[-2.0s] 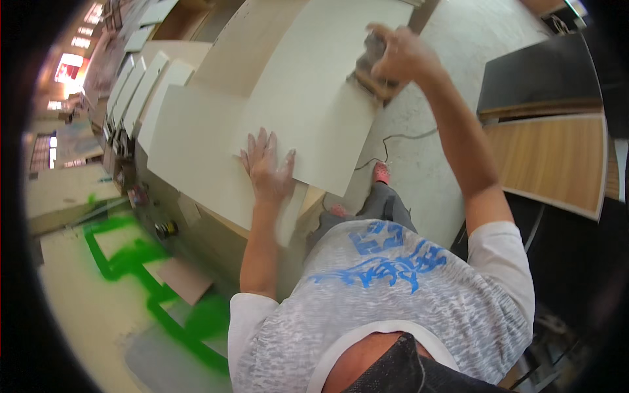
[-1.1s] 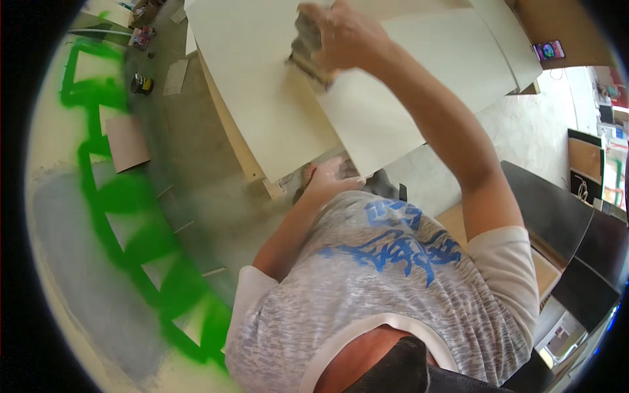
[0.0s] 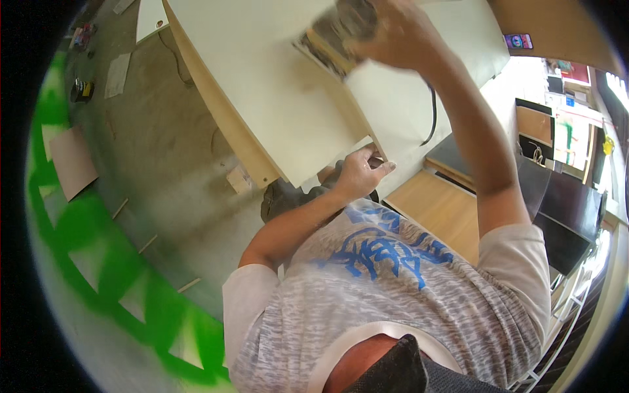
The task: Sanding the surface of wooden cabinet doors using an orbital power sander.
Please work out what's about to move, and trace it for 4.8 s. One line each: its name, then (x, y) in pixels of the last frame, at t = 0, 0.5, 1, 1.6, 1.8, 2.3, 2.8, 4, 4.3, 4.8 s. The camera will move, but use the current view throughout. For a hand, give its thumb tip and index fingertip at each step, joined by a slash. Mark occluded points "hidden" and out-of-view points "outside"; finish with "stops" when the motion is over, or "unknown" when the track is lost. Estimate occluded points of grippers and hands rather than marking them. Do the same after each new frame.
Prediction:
orbital power sander with cord: (337, 37) (331, 25) (350, 63) (375, 103) (415, 116) (441, 42) (396, 80) (449, 85) (452, 143) (438, 196)
white cabinet door: (418, 88) (410, 94) (411, 74) (397, 79) (385, 72) (363, 76) (334, 57) (331, 60) (349, 57) (332, 2)
left hand: (394, 167)/(390, 154) (394, 170)/(391, 153) (357, 164)/(355, 150) (314, 156)/(315, 139) (323, 139)/(322, 132) (294, 149)/(291, 132) (265, 146)/(258, 143) (347, 1)/(323, 0) outside outside
right hand: (356, 38)/outside (350, 3)/outside (359, 77)/(357, 23) (381, 116)/(373, 69) (419, 131)/(425, 90) (443, 38)/(447, 17) (401, 96)/(387, 52) (452, 97)/(463, 75) (452, 154)/(472, 144) (436, 205)/(454, 208)

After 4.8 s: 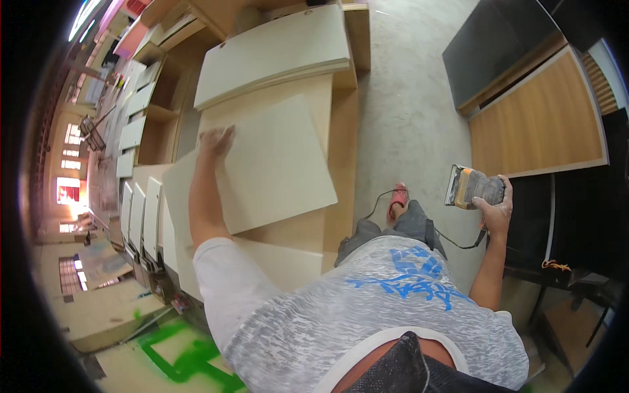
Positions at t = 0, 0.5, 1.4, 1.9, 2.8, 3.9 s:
orbital power sander with cord: (474, 189) (464, 138) (444, 105) (434, 110) (440, 118) (440, 123)
white cabinet door: (258, 169) (271, 72) (263, 97) stops
left hand: (233, 132)/(227, 134) (300, 13)/(281, 5) (306, 25)/(298, 19) (310, 15)/(309, 20) (311, 17)/(311, 18) (317, 16)/(310, 18)
right hand: (478, 201)/(499, 176) (470, 146)/(485, 130) (449, 114)/(465, 94) (437, 119)/(456, 98) (443, 125)/(462, 106) (442, 131)/(462, 112)

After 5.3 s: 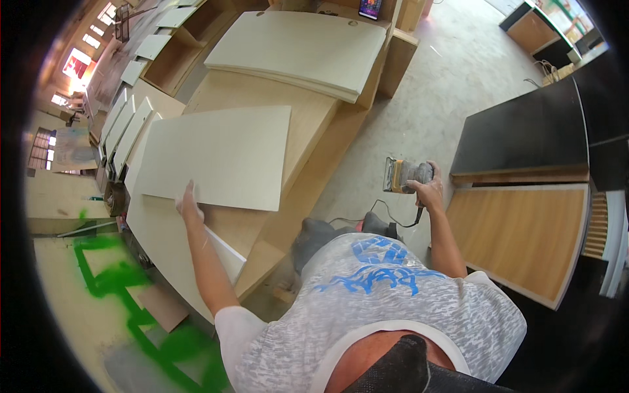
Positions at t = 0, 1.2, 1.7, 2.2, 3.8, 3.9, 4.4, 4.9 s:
orbital power sander with cord: (407, 176) (360, 202) (385, 157) (361, 203) (365, 107) (349, 127) (324, 185) (349, 120)
white cabinet door: (218, 157) (262, 142) (258, 132) stops
left hand: (190, 181)/(180, 189) (281, 143)/(257, 119) (295, 130)/(269, 107) (296, 135)/(273, 109) (265, 125)/(249, 106) (266, 124)/(250, 105) (268, 128)/(254, 108) (257, 129)/(246, 114)
right hand: (411, 184)/(429, 163) (362, 220)/(393, 194) (388, 167)/(413, 148) (364, 216)/(393, 191) (366, 102)/(374, 68) (357, 129)/(365, 91) (335, 196)/(339, 151) (356, 123)/(362, 83)

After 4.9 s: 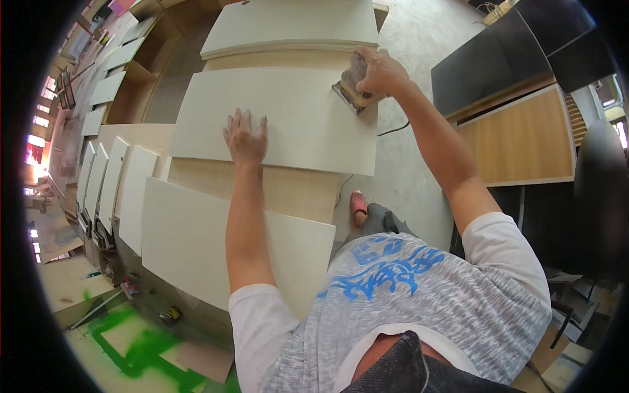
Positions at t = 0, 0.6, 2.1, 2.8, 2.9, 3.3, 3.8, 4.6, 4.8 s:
orbital power sander with cord: (358, 84) (295, 139) (284, 138) (198, 159) (221, 153) (322, 150) (329, 88) (343, 128) (365, 125)
left hand: (264, 120)/(247, 111) (197, 200)/(188, 187) (196, 215)/(176, 207) (199, 219)/(183, 215) (199, 213)/(183, 210) (193, 214)/(178, 212) (240, 224)/(217, 224) (417, 206)/(408, 194) (391, 239)/(382, 231)
right hand: (367, 84)/(360, 52) (300, 138)/(284, 108) (284, 143)/(274, 108) (192, 164)/(173, 144) (213, 158)/(196, 133) (333, 153)/(305, 125) (333, 83)/(315, 60) (361, 132)/(345, 90) (384, 126)/(365, 82)

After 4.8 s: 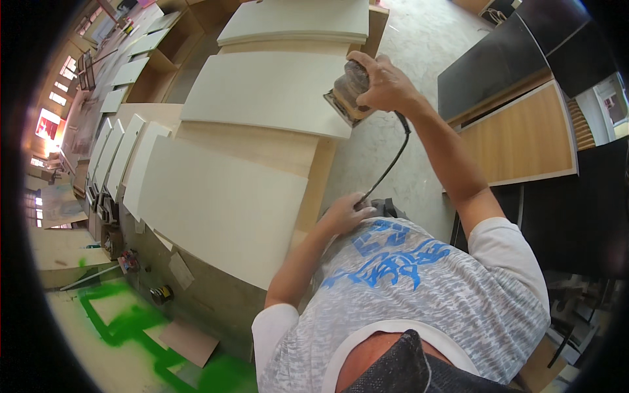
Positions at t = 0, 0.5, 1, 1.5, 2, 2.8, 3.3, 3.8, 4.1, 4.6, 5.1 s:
orbital power sander with cord: (351, 94) (336, 108) (214, 112) (207, 113) (329, 78) (229, 70) (209, 85) (314, 70) (365, 80) (291, 124) (186, 124)
left hand: (376, 214)/(369, 207) (320, 269)/(318, 260) (285, 235)/(289, 230) (274, 213)/(277, 210) (318, 238)/(319, 228) (285, 218)/(290, 212) (276, 193)/(283, 189) (304, 214)/(311, 210) (317, 227)/(323, 222) (303, 250)/(308, 243) (277, 233)/(284, 227)
right hand: (368, 95)/(352, 58) (349, 106)/(326, 78) (211, 112)/(194, 101) (202, 117)/(187, 106) (336, 79)/(322, 51) (225, 68)/(217, 57) (204, 85)/(193, 73) (310, 63)/(307, 42) (372, 80)/(365, 52) (302, 125)/(277, 99) (184, 124)/(170, 112)

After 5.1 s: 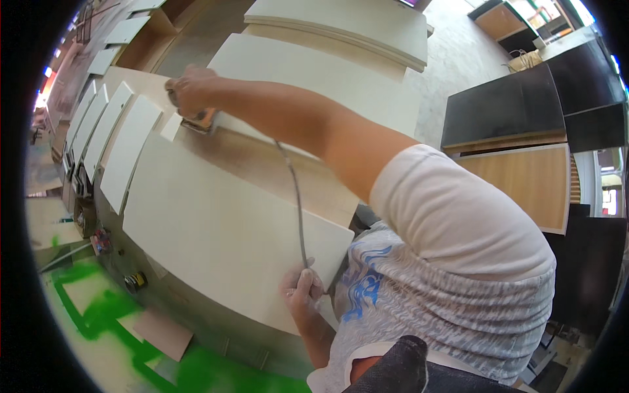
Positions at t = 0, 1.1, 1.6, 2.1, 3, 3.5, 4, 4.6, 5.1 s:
orbital power sander with cord: (194, 110) (401, 186) (425, 107) (410, 169) (411, 151) (406, 149) (392, 163) (401, 103) (365, 206)
left hand: (306, 269)/(311, 260) (335, 115)/(321, 88) (338, 126)/(321, 95) (339, 119)/(322, 90) (338, 121)/(321, 90) (330, 116)/(314, 87) (313, 106)/(298, 78) (305, 102)/(292, 75) (312, 120)/(298, 90)
right hand: (192, 111)/(174, 90) (409, 206)/(424, 173) (431, 117)/(448, 94) (412, 186)/(436, 159) (417, 162)/(425, 145) (414, 156)/(422, 142) (394, 182)/(416, 157) (423, 105)/(438, 111) (380, 211)/(378, 185)

